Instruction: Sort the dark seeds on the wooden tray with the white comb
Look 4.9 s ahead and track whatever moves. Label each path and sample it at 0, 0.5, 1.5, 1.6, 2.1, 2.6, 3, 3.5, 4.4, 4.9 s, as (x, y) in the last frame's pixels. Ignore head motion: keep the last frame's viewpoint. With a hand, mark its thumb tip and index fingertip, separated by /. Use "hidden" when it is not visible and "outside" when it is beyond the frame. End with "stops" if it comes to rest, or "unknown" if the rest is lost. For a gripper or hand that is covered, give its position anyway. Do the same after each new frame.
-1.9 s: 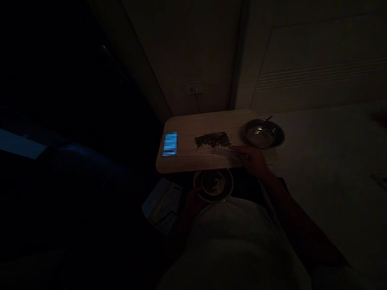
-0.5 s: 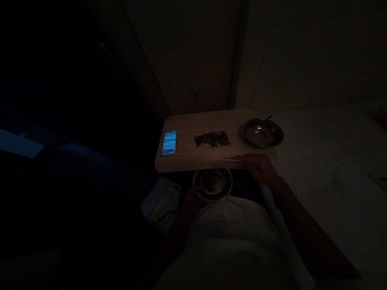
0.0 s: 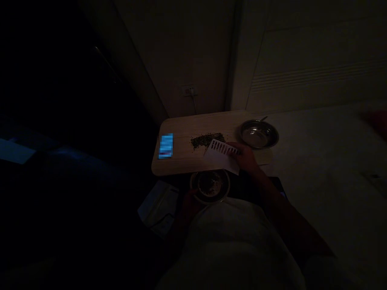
white comb: (223, 155) (228, 141) (224, 143) (224, 143) (223, 145) (225, 145) (226, 146) (225, 149) stops
right hand: (229, 153)/(225, 144) (234, 141)/(230, 133) (233, 145)/(227, 138) (233, 145)/(227, 138) (233, 146)/(228, 139) (234, 147)/(229, 140) (235, 147)/(230, 141) (235, 149)/(230, 143) (233, 150)/(227, 144) (231, 150)/(226, 144)

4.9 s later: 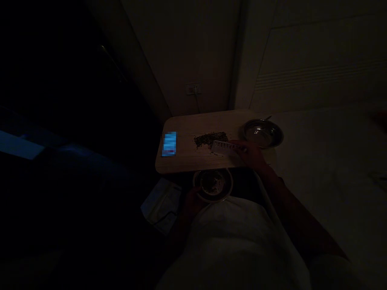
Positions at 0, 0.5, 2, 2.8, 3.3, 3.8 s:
white comb: (227, 148) (227, 150) (223, 163) (221, 162) (236, 145) (239, 141)
right hand: (235, 149)/(229, 142) (235, 150)/(229, 144) (230, 162)/(222, 158) (228, 161)/(221, 157) (244, 148)/(240, 139) (248, 145)/(245, 135)

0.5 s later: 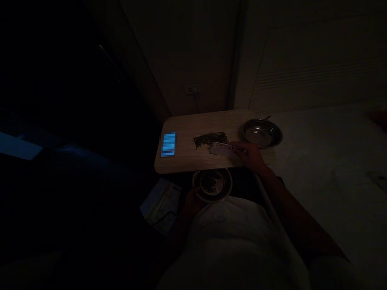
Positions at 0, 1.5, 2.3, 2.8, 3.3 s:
white comb: (226, 150) (222, 163) (221, 163) (235, 145) (238, 141)
right hand: (235, 151)/(229, 144) (229, 163)/(221, 158) (228, 161)/(220, 157) (243, 148)/(239, 139) (248, 145)/(245, 135)

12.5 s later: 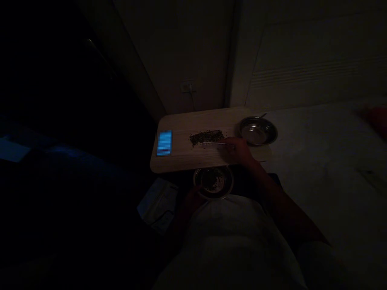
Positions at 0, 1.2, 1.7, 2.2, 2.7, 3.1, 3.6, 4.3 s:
white comb: (216, 144) (215, 145) (216, 155) (219, 159) (218, 169) (219, 180) (228, 155) (219, 172)
left hand: (204, 196)/(201, 187) (200, 187)/(203, 182) (200, 188)/(202, 183) (200, 187)/(202, 182) (199, 185)/(204, 180) (196, 180)/(202, 175) unknown
right hand: (225, 146)/(218, 142) (222, 147)/(214, 144) (224, 153)/(218, 153) (227, 156)/(225, 158) (227, 166)/(227, 168) (227, 178)/(228, 182) (240, 159)/(237, 157) (231, 179)/(219, 171)

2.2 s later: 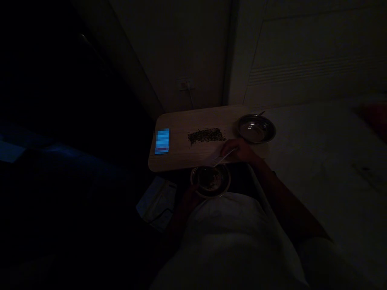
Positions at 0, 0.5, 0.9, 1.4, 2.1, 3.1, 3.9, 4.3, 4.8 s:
white comb: (218, 157) (217, 166) (218, 177) (227, 153) (218, 169) (236, 147) (223, 134) (223, 135) (224, 139)
left hand: (199, 185)/(201, 181) (198, 183)/(203, 178) (194, 178)/(201, 173) unknown
right hand: (226, 154)/(223, 156) (226, 163)/(226, 166) (226, 176)/(226, 180) (238, 157)/(235, 154) (229, 177)/(218, 169) (245, 150)/(253, 141) (230, 135)/(228, 131) (230, 135)/(228, 132) (232, 138)/(230, 134)

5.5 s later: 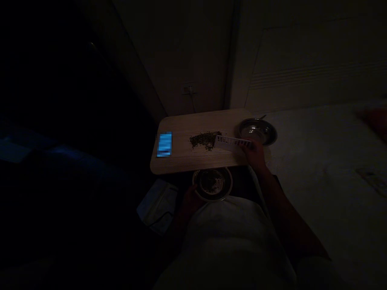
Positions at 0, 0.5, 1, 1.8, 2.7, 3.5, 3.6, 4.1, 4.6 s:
white comb: (232, 144) (233, 146) (228, 146) (222, 146) (221, 149) (223, 150) (222, 150) (216, 147) (206, 154)
right hand: (240, 144)/(240, 141) (240, 147)/(241, 142) (235, 147)/(236, 144) (231, 148)/(230, 145) (230, 151)/(229, 148) (232, 153)/(231, 149) (231, 153)/(230, 150) (226, 150)/(226, 146) (216, 153)/(216, 149)

